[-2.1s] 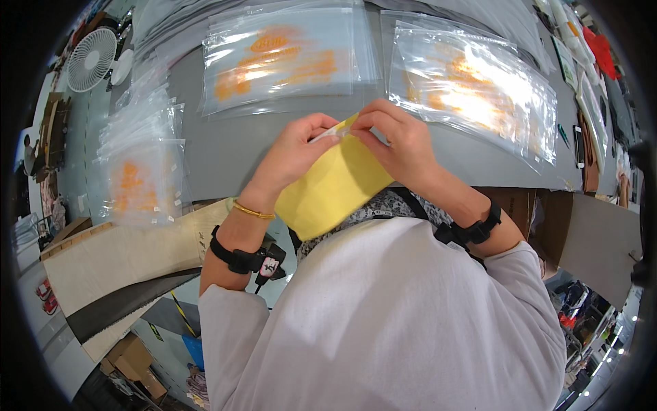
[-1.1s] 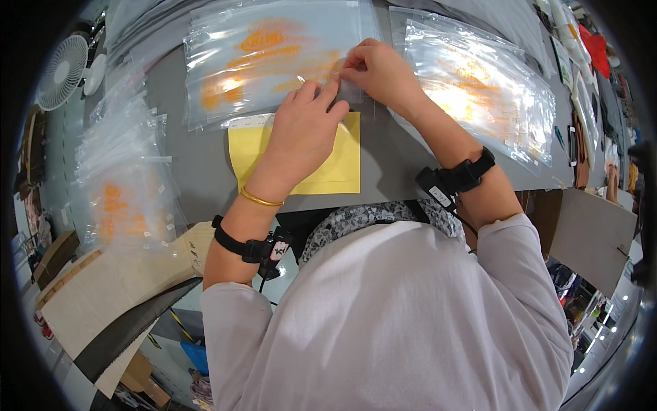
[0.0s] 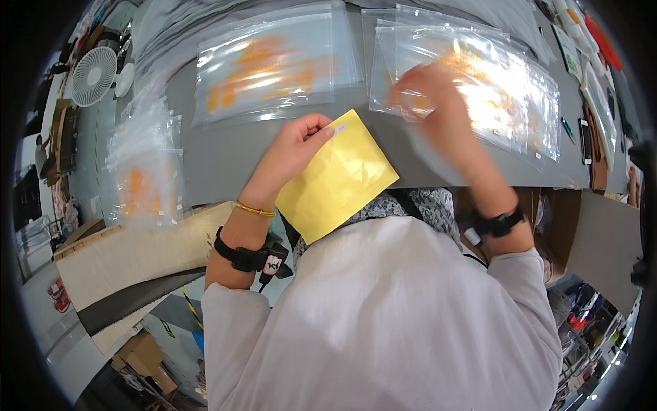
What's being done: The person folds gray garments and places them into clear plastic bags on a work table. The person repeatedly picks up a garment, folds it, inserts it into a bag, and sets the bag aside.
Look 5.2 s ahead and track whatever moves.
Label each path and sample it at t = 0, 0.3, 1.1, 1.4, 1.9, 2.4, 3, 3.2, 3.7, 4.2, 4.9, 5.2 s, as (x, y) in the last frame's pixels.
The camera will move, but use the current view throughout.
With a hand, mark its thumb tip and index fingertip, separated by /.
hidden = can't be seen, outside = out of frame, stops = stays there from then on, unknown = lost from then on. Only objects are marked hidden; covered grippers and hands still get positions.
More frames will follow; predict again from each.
yellow sticker backing sheet: (333, 177) (338, 188) (329, 190) (328, 195) (335, 193) (342, 196) (296, 165) (283, 160) (283, 160) (283, 160) (340, 173) (330, 185)
clear bag with orange print: (267, 67) (267, 67) (267, 67) (267, 67) (267, 67) (267, 67) (267, 67) (267, 67) (267, 67) (269, 72) (463, 81) (463, 81)
small white sticker: (341, 128) (339, 135) (321, 137) (315, 139) (331, 139) (338, 143) (325, 89) (319, 86) (320, 92) hidden hidden hidden
left hand: (332, 132)/(336, 136) (336, 135)/(344, 132) (314, 136)/(325, 135) (312, 139)/(323, 137) (328, 139)/(337, 138) (335, 140)/(343, 138) (300, 129)/(297, 127) (309, 123)/(308, 115) (309, 127)/(310, 121) (315, 130)/(314, 125) (339, 132)/(336, 130) (331, 141)/(339, 142)
right hand: (408, 100)/(408, 83) (351, 134)/(351, 120) (328, 134)/(328, 122) (324, 144)/(321, 128) (344, 143)/(346, 134) (351, 148)/(349, 136) (336, 93)/(340, 92) (325, 82)/(333, 83) (328, 93)/(341, 87) (329, 54)/(337, 52) (359, 131)/(354, 108) (349, 138)/(337, 123)

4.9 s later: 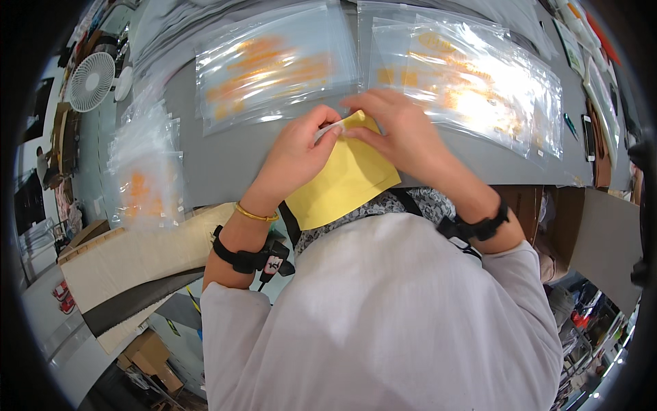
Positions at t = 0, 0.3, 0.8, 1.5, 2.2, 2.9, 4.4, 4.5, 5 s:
yellow sticker backing sheet: (339, 173) (329, 185) (322, 192) (294, 158) (294, 158) (317, 180) (296, 156) stops
clear bag with orange print: (267, 70) (267, 70) (267, 70) (267, 70) (274, 76) (454, 72) stops
small white sticker: hidden (331, 134) (318, 136) (332, 82) (346, 77) hidden hidden hidden hidden
left hand: (336, 132)/(334, 129) (329, 141)/(338, 141) (322, 137)/(335, 143) (323, 120)/(318, 115) (327, 124)/(323, 120) (319, 133)/(315, 137) (310, 123)/(310, 119) stops
right hand: (357, 130)/(351, 108) (346, 137)/(334, 123) (338, 141)/(329, 134) (338, 79)/(343, 79) (340, 52)/(359, 46) (485, 40)/(497, 40) (322, 76)/(328, 77) (324, 78)/(330, 80) (329, 79)/(340, 73)

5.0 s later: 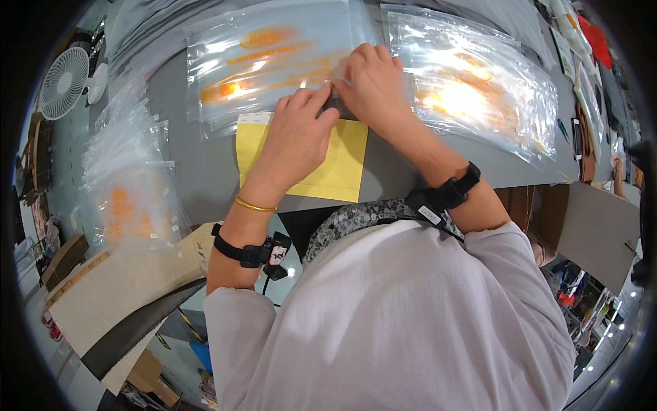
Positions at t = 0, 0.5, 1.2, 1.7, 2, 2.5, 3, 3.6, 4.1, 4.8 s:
yellow sticker backing sheet: (303, 158) (303, 158) (353, 188) (347, 200) (345, 202) (328, 168) (328, 168) (327, 181) (360, 181) (349, 193)
clear bag with orange print: (269, 66) (275, 60) (469, 77) (469, 77) (469, 77) (469, 77) (469, 77) (469, 77) hidden hidden
clear bag with orange print: hidden hidden (277, 66) (277, 66) (277, 66) (277, 66) (277, 66) (277, 70) (472, 84) (472, 84)
small white sticker: (332, 82) (346, 69) hidden hidden hidden hidden hidden hidden hidden hidden
small white sticker: hidden hidden hidden hidden (340, 150) (334, 90) (339, 95) hidden hidden hidden
left hand: (327, 127)/(326, 120) (327, 132)/(327, 126) (361, 134)/(364, 131) (352, 169)/(361, 148) (347, 164)/(358, 149) (325, 135)/(326, 127) (329, 141)/(330, 133) (319, 154)/(313, 149) (356, 146)/(351, 143) (344, 135)/(352, 142)
right hand: (341, 78)/(353, 72) (347, 37)/(354, 36) (386, 137)/(392, 121) (364, 155)/(358, 143) (359, 150)/(354, 144) (340, 86)/(347, 87) (349, 79)/(356, 67) (311, 29)/(325, 23) (425, 79)/(430, 66) (364, 136)/(369, 130)

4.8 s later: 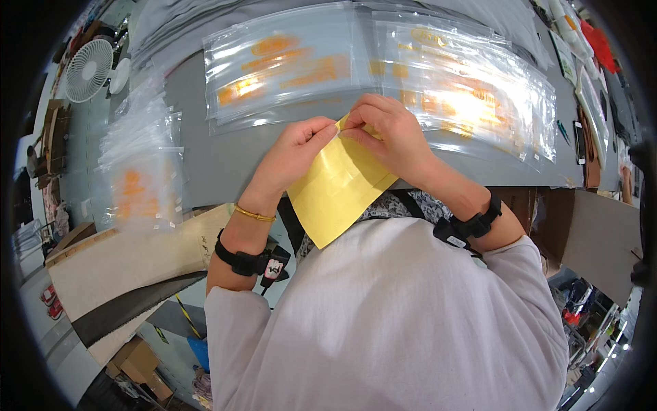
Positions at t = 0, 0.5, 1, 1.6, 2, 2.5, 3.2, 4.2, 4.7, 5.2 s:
yellow sticker backing sheet: (337, 183) (318, 158) (318, 158) (318, 158) (318, 158) (335, 164) (338, 181) (329, 152) (329, 145) (347, 163)
clear bag with orange print: (279, 64) (279, 64) (279, 64) (266, 74) (264, 67) (483, 100) (474, 93) (474, 93) (474, 93) hidden
clear bag with orange print: hidden hidden hidden hidden hidden (263, 78) (263, 78) (263, 78) (279, 74) (472, 88)
small white sticker: (339, 129) (341, 67) hidden hidden hidden hidden hidden hidden hidden hidden
left hand: (334, 128)/(343, 137) (325, 120)/(323, 116) (316, 129)/(313, 126) (322, 131)/(321, 125) (321, 133)/(316, 130) (320, 133)/(316, 136) (335, 151)/(348, 140) (320, 129)/(313, 122) (304, 139)/(298, 139) (332, 155)/(331, 153)
right hand: (353, 130)/(356, 124) (344, 65)/(349, 65) (328, 86)/(333, 86) (336, 64)/(351, 59) (320, 63)/(327, 64) (470, 29)/(481, 21) (343, 137)/(342, 132) (327, 81)/(337, 77) (320, 42)/(325, 43) (464, 51)/(473, 41)

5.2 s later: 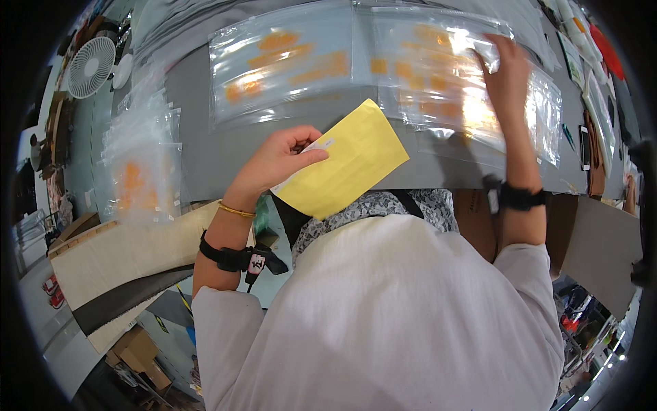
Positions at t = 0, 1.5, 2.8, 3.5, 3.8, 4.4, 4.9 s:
yellow sticker backing sheet: (341, 161) (339, 149) (342, 157) (344, 186) (343, 178) (333, 171) (335, 170)
clear bag with orange print: (281, 64) (281, 64) (275, 73) (471, 87) stops
small white sticker: hidden hidden hidden hidden (331, 140) (328, 99) (327, 101)
left hand: (327, 153)/(327, 150) (335, 126)/(329, 120) (325, 138)/(313, 136) (343, 159)/(340, 146) (344, 155)/(344, 148) (318, 147)/(314, 140) (320, 145)/(319, 139)
right hand: (465, 49)/(475, 38) (356, 63)/(363, 63) (363, 34)/(364, 34) (347, 146)/(343, 131) (344, 149)/(339, 135) (335, 96)/(342, 99) (339, 81)/(354, 75)

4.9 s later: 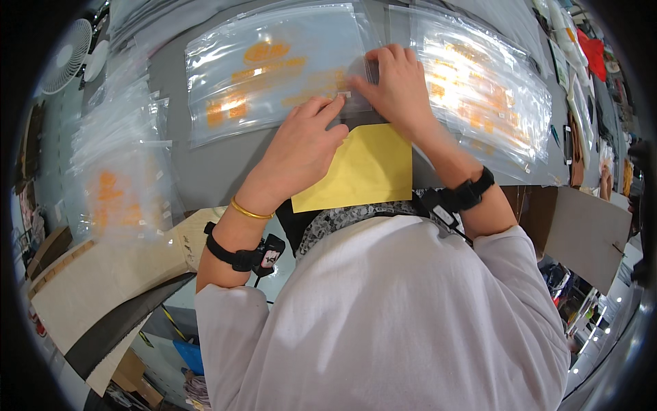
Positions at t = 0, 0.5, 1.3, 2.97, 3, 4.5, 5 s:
clear bag with orange print: (271, 72) (276, 69) (481, 86) (476, 87) (476, 87) hidden hidden
clear bag with orange print: hidden hidden (253, 90) (253, 90) (253, 90) (475, 84) (481, 92)
small white sticker: (345, 95) (326, 98) hidden hidden hidden hidden hidden
left hand: (337, 142)/(335, 136) (323, 150)/(317, 147) (334, 154)/(323, 152) (329, 147)/(319, 141) (330, 147)/(321, 141) (334, 143)/(326, 145) (341, 134)/(351, 134)
right hand: (353, 75)/(368, 70) (333, 55)/(344, 54) (471, 24)/(479, 22) (339, 87)/(341, 84) (336, 88)/(338, 85) (471, 52)/(483, 40) (362, 140)/(355, 124)

